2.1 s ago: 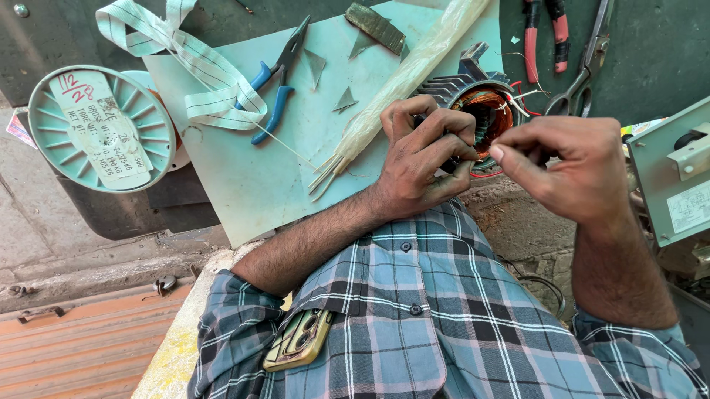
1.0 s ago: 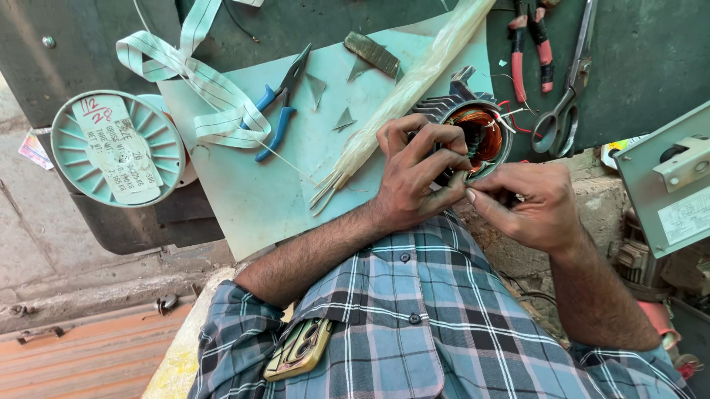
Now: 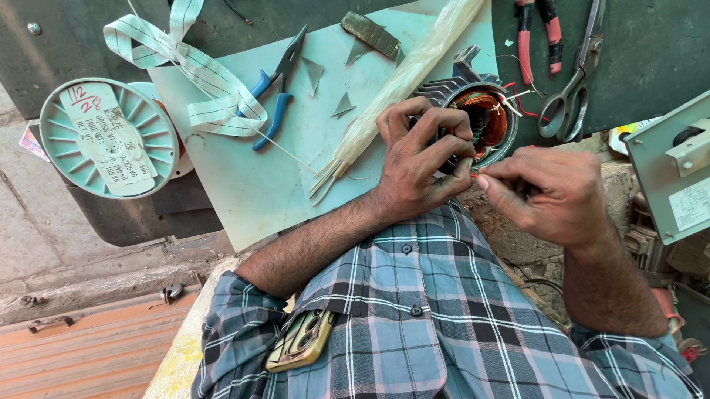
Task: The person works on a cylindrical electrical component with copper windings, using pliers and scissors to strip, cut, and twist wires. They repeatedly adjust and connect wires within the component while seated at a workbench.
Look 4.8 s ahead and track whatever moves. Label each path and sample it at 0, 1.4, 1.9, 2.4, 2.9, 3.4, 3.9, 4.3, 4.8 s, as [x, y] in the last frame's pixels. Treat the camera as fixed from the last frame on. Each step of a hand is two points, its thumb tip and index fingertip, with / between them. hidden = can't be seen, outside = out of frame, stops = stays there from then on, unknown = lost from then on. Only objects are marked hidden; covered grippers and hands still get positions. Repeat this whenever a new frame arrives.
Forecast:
red-handled combination pliers: [537, 20] [537, 20] [537, 20] [537, 20] [537, 20] [537, 20] [561, 28] [675, 139] [617, 174]
motor stator with copper windings: [474, 117] [478, 115] [480, 117] [480, 118] [480, 121] [534, 131] [534, 131] [534, 131] [543, 129]
left hand: [466, 162]/[466, 154] [465, 161]/[467, 152] [465, 166]/[467, 156] [464, 166]/[467, 157] [462, 165]/[469, 160] [411, 156]/[418, 131] [415, 180]/[419, 150] [461, 181]/[471, 151] [476, 161]/[484, 140]
right hand: [484, 180]/[490, 171] [490, 178]/[489, 169] [482, 182]/[483, 175] [481, 172]/[483, 166] [563, 126]/[563, 127] [632, 127]/[644, 119] [561, 42]/[578, 26] [655, 114]/[631, 109] [591, 194]/[586, 172]

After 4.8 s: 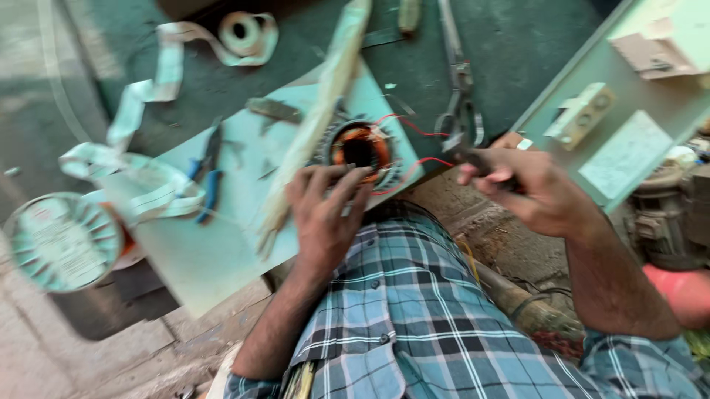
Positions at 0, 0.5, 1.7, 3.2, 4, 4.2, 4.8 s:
red-handled combination pliers: [479, 163] [448, 146] [441, 130] [475, 135] [404, 153] [401, 156] [443, 150]
motor stator with copper windings: [357, 153] [312, 187] [308, 180] [306, 186] [305, 189] [306, 189] [302, 184]
left hand: [367, 188]/[362, 170] [345, 199]/[339, 187] [352, 198]/[347, 182] [352, 201]/[346, 187] [351, 196]/[342, 188] [352, 197]/[345, 190] [357, 197]/[348, 191]
right hand: [479, 186]/[465, 169] [452, 152]/[417, 121] [457, 143]/[412, 117] [489, 157]/[442, 143] [420, 161]/[376, 145] [419, 161]/[376, 142] [459, 156]/[449, 136]

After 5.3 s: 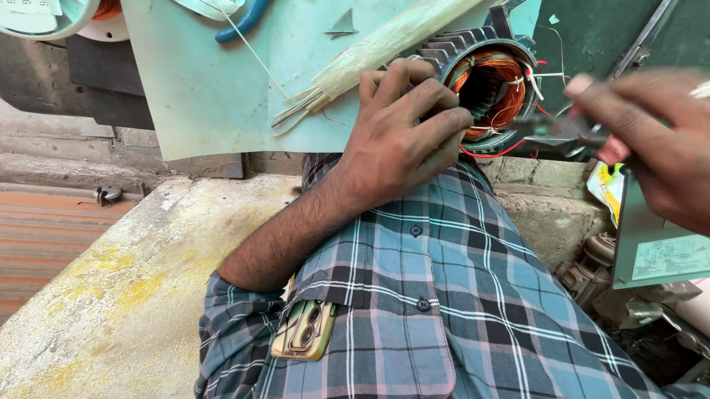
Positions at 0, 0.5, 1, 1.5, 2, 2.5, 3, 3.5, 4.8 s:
red-handled combination pliers: [593, 133] [556, 116] [552, 148] [621, 107] [564, 127] [604, 157] [567, 129] [560, 132] [556, 124]
right hand: [599, 141]/[568, 86] [575, 128]/[563, 64] [553, 172]/[550, 133] [638, 137]/[613, 71] [572, 138]/[575, 77] [615, 180]/[567, 143] [596, 138]/[586, 90] [575, 143]/[582, 92] [574, 124]/[562, 76]

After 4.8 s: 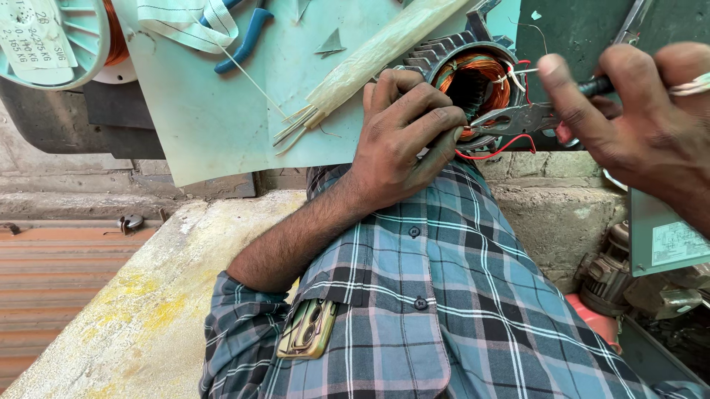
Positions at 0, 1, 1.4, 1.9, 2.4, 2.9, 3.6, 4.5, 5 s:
red-handled combination pliers: [549, 115] [559, 109] [547, 120] [560, 138] [596, 151] [538, 130] [549, 162] [545, 133] [548, 166]
right hand: [567, 113]/[548, 69] [570, 111]/[543, 74] [558, 121]/[529, 81] [567, 162]/[571, 150] [609, 171]/[563, 108] [546, 148]/[529, 95] [558, 169]/[556, 171] [572, 143]/[548, 88] [545, 174]/[546, 191]

